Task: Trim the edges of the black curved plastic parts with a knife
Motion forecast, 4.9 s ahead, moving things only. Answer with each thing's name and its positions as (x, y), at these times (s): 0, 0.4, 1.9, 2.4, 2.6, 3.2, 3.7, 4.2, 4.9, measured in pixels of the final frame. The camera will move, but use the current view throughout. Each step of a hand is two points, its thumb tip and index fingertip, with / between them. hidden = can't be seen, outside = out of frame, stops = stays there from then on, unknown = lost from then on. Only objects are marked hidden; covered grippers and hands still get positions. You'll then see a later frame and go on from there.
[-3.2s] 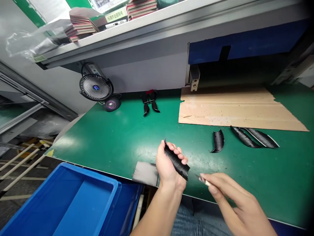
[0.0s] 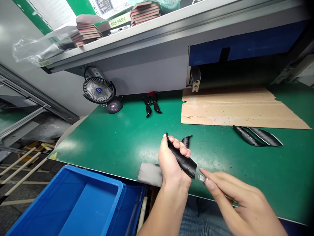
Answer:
craft knife with pale handle: (203, 178) (200, 179) (249, 171) (254, 145) (249, 181) (232, 184) (203, 174) (204, 175) (221, 179)
black curved plastic part: (182, 159) (180, 162) (180, 141) stops
black curved plastic part: (248, 137) (248, 137) (248, 137) (229, 137) (220, 167) (192, 162) (188, 164) (190, 168) (187, 163)
left hand: (168, 136)/(171, 141) (161, 135)/(171, 147) (177, 128)/(178, 133) (204, 133)/(204, 135) (214, 136)/(220, 145) (171, 138)/(178, 154) (163, 141)/(169, 161) (164, 144)/(171, 167) (167, 142)/(170, 160)
right hand: (210, 187)/(199, 173) (207, 186)/(208, 199) (242, 165)/(242, 161) (245, 141)/(234, 142) (255, 170)/(230, 168) (217, 173)/(212, 167) (210, 186)/(200, 173) (210, 180)/(206, 186) (223, 184)/(221, 176)

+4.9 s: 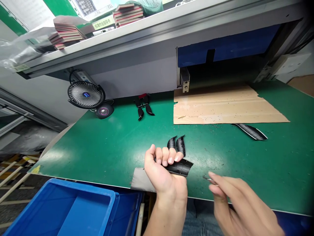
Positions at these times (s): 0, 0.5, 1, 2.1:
craft knife with pale handle: (211, 180) (246, 186) (249, 148) (202, 175)
black curved plastic part: (177, 167) (198, 158) (221, 140) (230, 145)
black curved plastic part: (252, 132) (252, 132) (252, 132) (177, 166)
left hand: (156, 147)/(159, 166) (179, 142)/(183, 150) (203, 135)/(194, 135) (154, 145)/(160, 162)
right hand: (213, 186)/(211, 178) (213, 171)/(213, 164) (236, 145)/(236, 149) (209, 186)/(200, 172)

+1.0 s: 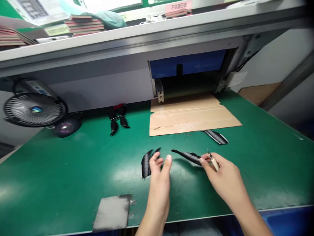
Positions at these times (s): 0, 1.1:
craft knife with pale handle: (214, 162) (165, 210)
black curved plastic part: (189, 157) (192, 168)
black curved plastic part: (216, 137) (150, 192)
left hand: (169, 156)/(163, 154) (106, 183)/(113, 207)
right hand: (203, 161)/(204, 163) (173, 225)/(163, 207)

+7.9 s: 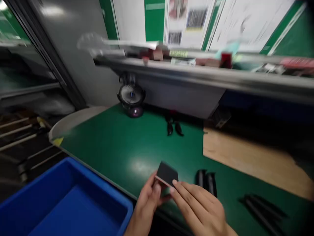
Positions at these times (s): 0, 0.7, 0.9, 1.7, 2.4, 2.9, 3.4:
black curved plastic part: (211, 184) (211, 184) (211, 184) (211, 184) (211, 184) (217, 188) outside
black and red sanding pad: (167, 174) (180, 219) (180, 221) (183, 220) (183, 213) stops
left hand: (158, 185)/(164, 177) outside/(175, 196) outside/(175, 197) (183, 231)/(182, 194) (212, 203)/(210, 185) (237, 206)/(241, 207) (186, 230)/(181, 218)
right hand: (186, 219)/(172, 198) outside/(191, 214) outside/(191, 215) outside/(192, 218) outside/(255, 228) outside/(266, 235) outside

